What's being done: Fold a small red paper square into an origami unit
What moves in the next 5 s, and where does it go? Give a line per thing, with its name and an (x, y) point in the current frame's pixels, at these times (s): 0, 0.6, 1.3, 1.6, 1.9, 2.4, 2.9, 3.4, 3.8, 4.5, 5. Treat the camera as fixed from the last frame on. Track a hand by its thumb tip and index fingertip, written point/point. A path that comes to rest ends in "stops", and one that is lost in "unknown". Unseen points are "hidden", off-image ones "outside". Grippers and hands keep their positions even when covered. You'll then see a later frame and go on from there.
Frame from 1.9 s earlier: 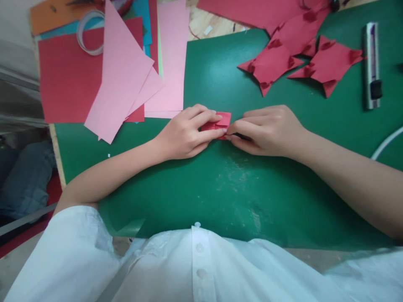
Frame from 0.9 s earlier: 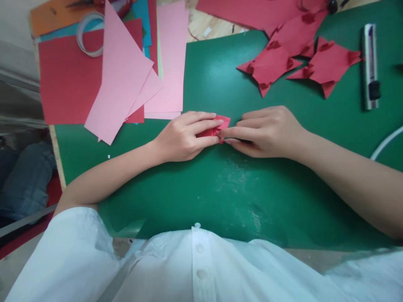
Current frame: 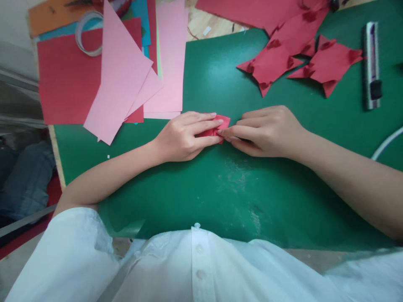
left hand: (208, 143)/(220, 140) (209, 143)/(221, 139) (210, 141)/(220, 138) (210, 142)/(221, 138) (211, 142)/(220, 137) (212, 142)/(220, 136) (213, 140)/(221, 137) (214, 139)/(221, 137) (215, 139)/(221, 137) (211, 144)/(221, 140) (208, 145)/(221, 140)

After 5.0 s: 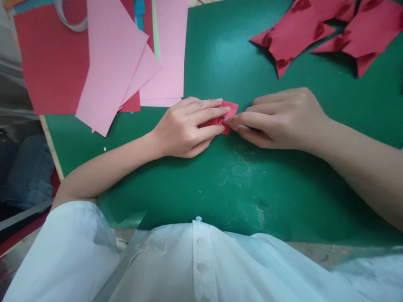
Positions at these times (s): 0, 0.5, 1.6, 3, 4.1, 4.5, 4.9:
left hand: (212, 135)/(226, 130) (212, 134)/(230, 127) (214, 130)/(231, 125) (217, 129)/(224, 129) (222, 126)/(223, 128) (221, 126)/(221, 129) (218, 131)/(225, 132)
right hand: (232, 123)/(225, 123) (233, 125)/(221, 121) (234, 125)/(225, 120) (236, 125)/(234, 124) (238, 124)/(227, 121) (239, 123)/(227, 120) (237, 123)/(230, 121)

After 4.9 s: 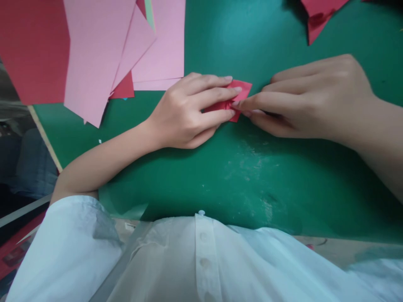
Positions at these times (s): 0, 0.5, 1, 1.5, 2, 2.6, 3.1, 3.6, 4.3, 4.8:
small folded red paper: (230, 101) (230, 101) (230, 102) (232, 103) (229, 96) (231, 100) (234, 128) stops
left hand: (225, 118)/(233, 118) (228, 118)/(236, 119) (223, 119)/(237, 117) (224, 109)/(253, 79) (220, 98)/(232, 88) (219, 108)/(236, 96) (229, 149)/(236, 122) (221, 147)/(232, 131) (224, 143)/(232, 124) (220, 138)/(231, 126)
right hand: (250, 106)/(240, 105) (251, 105)/(234, 100) (248, 100)/(246, 96) (251, 93)/(252, 92) (239, 100)/(253, 90) (242, 93)/(249, 107) (245, 120)/(262, 126) (238, 114)/(237, 119) (235, 109)/(237, 116) (232, 113)/(237, 100)

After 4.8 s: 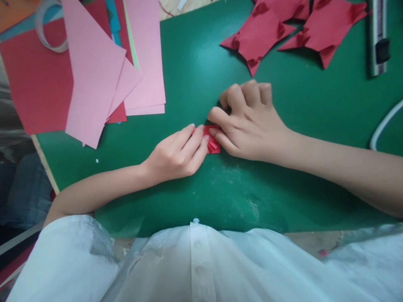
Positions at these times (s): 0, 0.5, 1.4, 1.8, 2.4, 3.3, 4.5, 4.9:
small folded red paper: (210, 140) (210, 140) (208, 140) (208, 141) (208, 144) (207, 132) stops
left hand: (201, 149)/(209, 138) (211, 154)/(205, 139) (210, 149)/(213, 135) (211, 151)/(212, 137) (214, 160)/(210, 140) (203, 145)/(211, 139) (201, 141)/(208, 137) (202, 141)/(209, 137)
right hand: (208, 128)/(212, 117) (213, 126)/(210, 116) (211, 125)/(210, 120) (209, 127)/(213, 121) (210, 131)/(212, 127) (214, 131)/(216, 129) (213, 129)/(217, 130) (213, 130)/(217, 133)

